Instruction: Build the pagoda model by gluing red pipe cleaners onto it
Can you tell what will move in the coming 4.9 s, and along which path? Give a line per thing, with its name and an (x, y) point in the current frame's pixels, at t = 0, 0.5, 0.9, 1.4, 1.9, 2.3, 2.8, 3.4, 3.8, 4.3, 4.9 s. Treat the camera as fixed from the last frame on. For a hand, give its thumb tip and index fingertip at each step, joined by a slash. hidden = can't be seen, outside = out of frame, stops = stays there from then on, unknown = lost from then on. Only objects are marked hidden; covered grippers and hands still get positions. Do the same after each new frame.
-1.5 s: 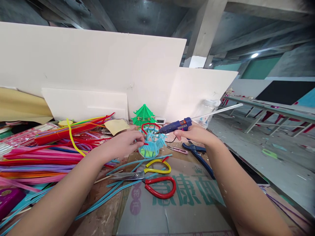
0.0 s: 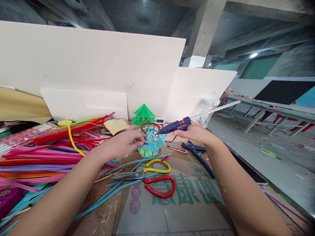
blue hot glue gun: (177, 125) (184, 117) (176, 128) (173, 131) (173, 131) (174, 130) (177, 130) stops
short red pipe cleaner piece: (145, 144) (145, 144) (146, 144) (142, 131) (142, 130) (142, 130) (142, 129) (150, 134) (151, 130) (151, 133) (150, 134)
left hand: (144, 143)/(143, 145) (143, 142)/(142, 145) (143, 143)/(142, 146) (140, 131)/(140, 133) (140, 130)/(142, 131) (141, 131)/(141, 132) (139, 128)/(139, 131) (148, 135)/(146, 137) (140, 134)/(140, 134) (146, 139)/(146, 139) (146, 139)/(146, 139)
right hand: (172, 131)/(170, 131) (180, 120)/(180, 132) (172, 131)/(173, 131) (176, 136)/(177, 135) (174, 130)/(175, 133) (177, 136)/(176, 133) (182, 138)/(184, 139) (152, 134)/(152, 134) (154, 130)/(153, 131) (154, 131)/(154, 132) (153, 132)/(153, 133)

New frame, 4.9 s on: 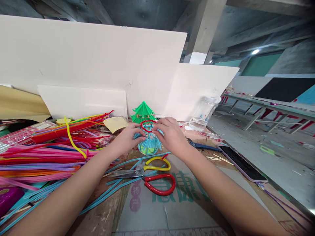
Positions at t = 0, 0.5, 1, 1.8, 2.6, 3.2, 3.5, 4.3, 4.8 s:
left hand: (146, 137)/(146, 137) (146, 137)/(145, 137) (137, 130)/(137, 132) (146, 133)/(150, 130) (146, 133)/(149, 131) (139, 128)/(145, 123) (141, 136)/(139, 119) (148, 139)/(145, 121) (148, 139)/(145, 122)
right hand: (153, 130)/(153, 131) (155, 127)/(152, 127) (154, 137)/(151, 137) (150, 137)/(149, 141) (150, 136)/(149, 140) (153, 137)/(151, 138) (158, 126)/(155, 125) (150, 132)/(149, 133) (149, 133)/(148, 133)

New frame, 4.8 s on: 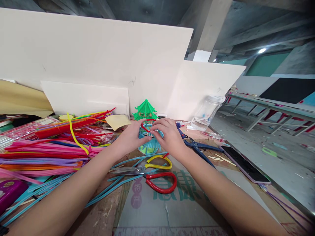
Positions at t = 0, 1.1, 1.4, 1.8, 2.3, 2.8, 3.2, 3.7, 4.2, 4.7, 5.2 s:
left hand: (151, 137)/(147, 120) (151, 137)/(148, 121) (151, 137)/(149, 121) (151, 137)/(148, 120) (151, 137)/(150, 121) (151, 137)/(150, 122) (151, 137)/(149, 121) (146, 133)/(144, 117) stops
right hand: (152, 131)/(150, 131) (155, 133)/(149, 133) (156, 130)/(148, 125) (158, 125)/(155, 127) (156, 130)/(150, 131) (155, 131)/(151, 132) (156, 130)/(150, 128) (164, 121)/(162, 122) (158, 129)/(152, 130) stops

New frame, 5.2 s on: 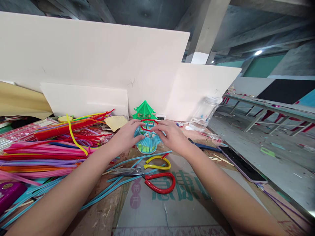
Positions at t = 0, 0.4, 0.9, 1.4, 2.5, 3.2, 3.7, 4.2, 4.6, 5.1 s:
short red pipe cleaner piece: (147, 130) (147, 129) hidden hidden hidden (148, 114) (148, 124) stops
light blue pagoda model with red ring: (148, 138) (148, 137) (148, 137) (148, 135) (148, 138) (147, 129) (148, 132) (147, 136) stops
left hand: (144, 136)/(146, 126) (143, 134)/(145, 122) (142, 130)/(147, 126) (142, 134)/(142, 119) (152, 132)/(150, 132) (146, 110)/(144, 113) (147, 130)/(148, 119) (144, 129)/(145, 125) (143, 123)/(146, 125) (146, 124)/(145, 127)
right hand: (156, 130)/(151, 131) (157, 127)/(157, 127) (160, 126)/(154, 127) (162, 124)/(160, 125) (155, 132)/(152, 133) (152, 113)/(149, 114) (155, 122)/(151, 122) (154, 125)/(151, 125) stops

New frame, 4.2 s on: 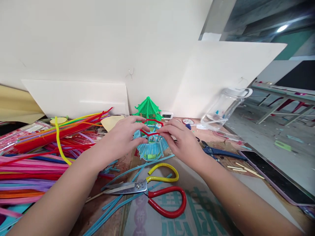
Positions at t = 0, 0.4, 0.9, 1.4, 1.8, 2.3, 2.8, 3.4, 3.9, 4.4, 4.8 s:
short red pipe cleaner piece: (153, 134) (153, 134) (153, 134) (154, 134) (154, 135) (154, 134) (154, 135) (154, 135) (160, 133) (164, 132) (165, 132)
left hand: (147, 139)/(149, 132) (146, 131)/(149, 132) (150, 132)/(149, 135) (150, 132)/(148, 135) (149, 132)/(148, 135) (150, 133)/(148, 135) (149, 133)/(148, 135) (149, 133)/(149, 133) (158, 134)/(162, 131) (161, 134)/(165, 132) (163, 135)/(167, 131)
right hand: (162, 133)/(157, 133) (163, 133)/(157, 133) (163, 133)/(156, 134) (163, 134)/(158, 135) (163, 135)/(159, 137) (163, 136)/(159, 136) (162, 136)/(159, 137) (161, 136)/(159, 137) (165, 134)/(162, 134) (170, 133)/(167, 133) (172, 133)/(168, 132)

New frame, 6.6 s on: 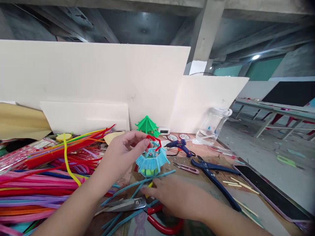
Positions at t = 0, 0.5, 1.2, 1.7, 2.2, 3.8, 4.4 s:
scissors with red and yellow handles: (146, 203) (146, 187) (162, 163) (162, 163) (163, 166) (149, 198) (149, 198)
short red pipe cleaner piece: (151, 138) (135, 131) (136, 132) (146, 138) (147, 141) (139, 132) (134, 127)
left hand: (150, 139)/(148, 140) (135, 134)/(135, 137) (133, 133)/(131, 136) (146, 142)/(143, 146) (145, 145)/(143, 150) (137, 133)/(135, 136) (133, 129)/(129, 132)
right hand: (161, 207)/(145, 197) (159, 200)/(139, 184) (155, 175)/(154, 153) (157, 178)/(153, 156) (159, 183)/(152, 159) unknown

